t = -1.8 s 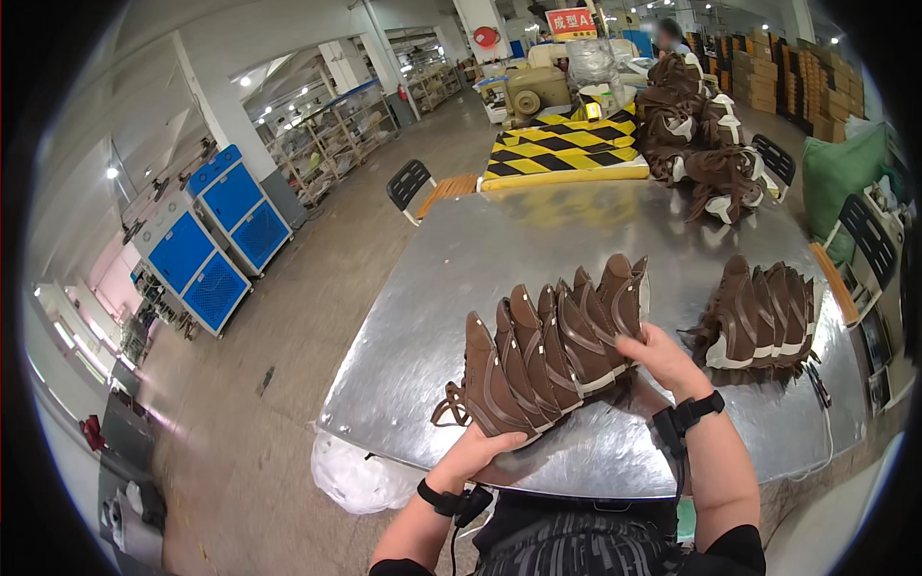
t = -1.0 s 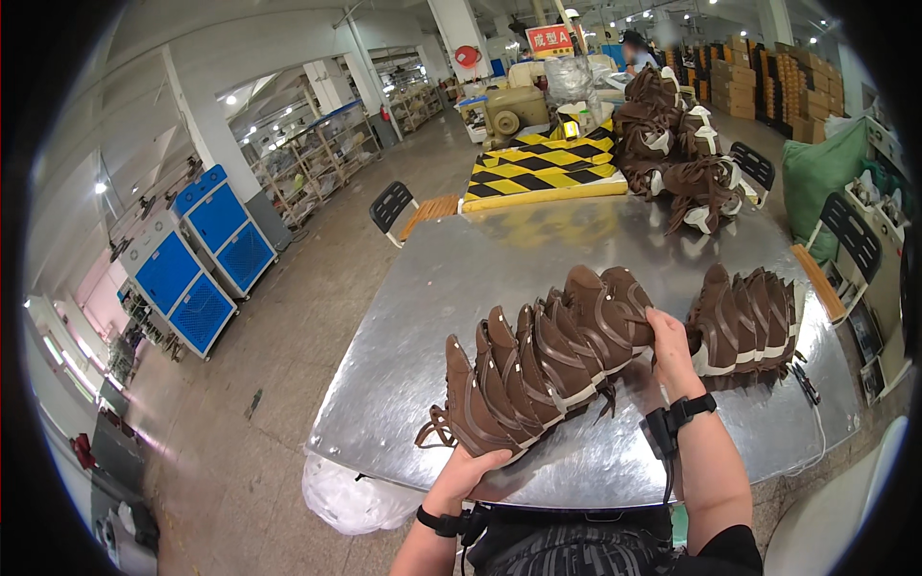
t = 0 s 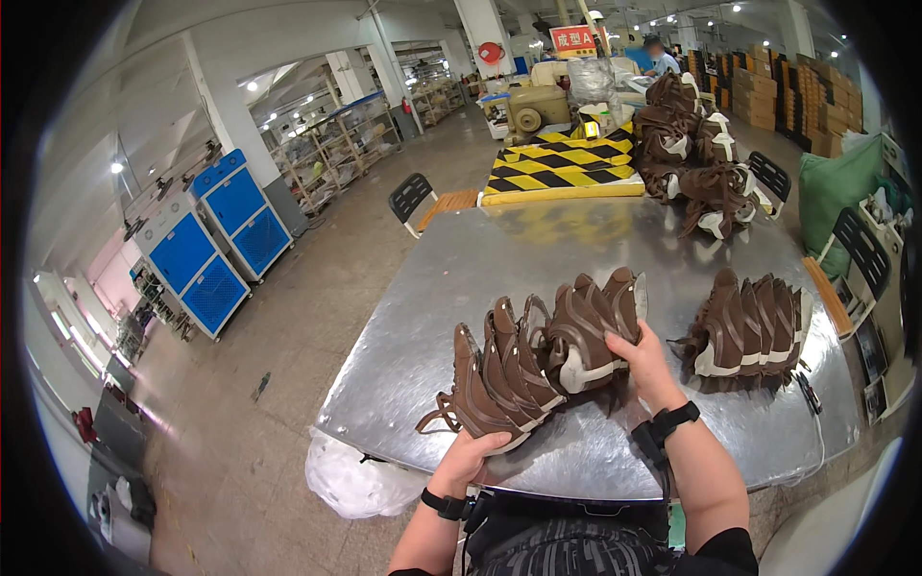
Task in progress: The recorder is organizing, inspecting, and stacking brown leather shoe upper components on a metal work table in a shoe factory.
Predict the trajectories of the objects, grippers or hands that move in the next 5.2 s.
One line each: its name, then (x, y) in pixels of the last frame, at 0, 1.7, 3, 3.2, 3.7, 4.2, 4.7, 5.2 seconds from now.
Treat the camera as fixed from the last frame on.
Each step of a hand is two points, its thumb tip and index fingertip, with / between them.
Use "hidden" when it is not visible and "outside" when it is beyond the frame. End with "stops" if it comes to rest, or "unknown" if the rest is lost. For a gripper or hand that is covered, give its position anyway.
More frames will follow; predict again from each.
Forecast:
long stack of brown shoe uppers: (545, 360) (526, 332) (512, 350) (524, 344) (521, 346) (514, 340) stops
left hand: (507, 437)/(512, 409) (503, 379)/(507, 365) (401, 378)/(436, 389) (432, 367)/(460, 374) (439, 369)/(457, 367) (422, 363)/(443, 352) (419, 380)/(436, 371) (467, 455)/(468, 453)
right hand: (607, 339)/(609, 318) (564, 307)/(554, 309) (552, 352)/(547, 332) (547, 352)/(551, 339) (514, 381)/(521, 366) (509, 363)/(509, 352) (586, 323)/(593, 298) (727, 326)/(750, 304)

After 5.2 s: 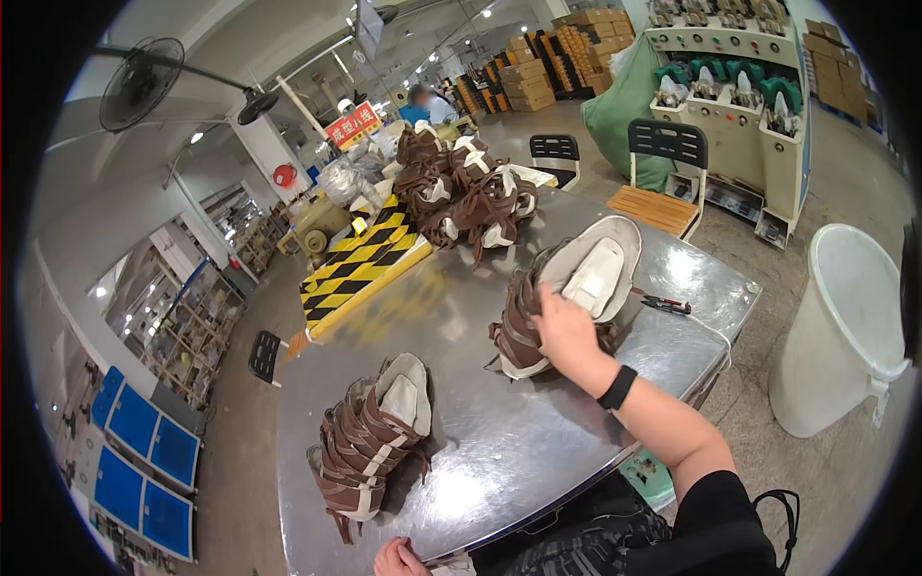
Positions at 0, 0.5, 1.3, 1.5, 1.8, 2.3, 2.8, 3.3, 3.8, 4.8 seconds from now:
short stack of brown shoe uppers: (565, 300) (562, 296) (525, 330) (507, 352) stops
black thread snips on a string: (666, 305) (666, 305) (666, 305) (666, 305) (666, 305) (666, 305) (680, 318) (727, 365) (735, 358) hidden
left hand: (402, 546)/(403, 544) (402, 546)/(404, 544) (403, 549)/(411, 545) (407, 549)/(411, 546) (414, 550)/(417, 547) (403, 554)/(409, 550) (397, 553)/(402, 547) (395, 552)/(399, 547) (405, 557)/(411, 551) (328, 551)/(327, 546)
right hand: (537, 321)/(544, 290) (534, 323)/(539, 290) (539, 326)/(533, 321) (531, 320)/(524, 319) (575, 300)/(575, 280) (701, 319)/(698, 299) (696, 324)/(694, 307) (734, 378)/(732, 372) (725, 357)/(730, 347) (658, 340)/(651, 319)

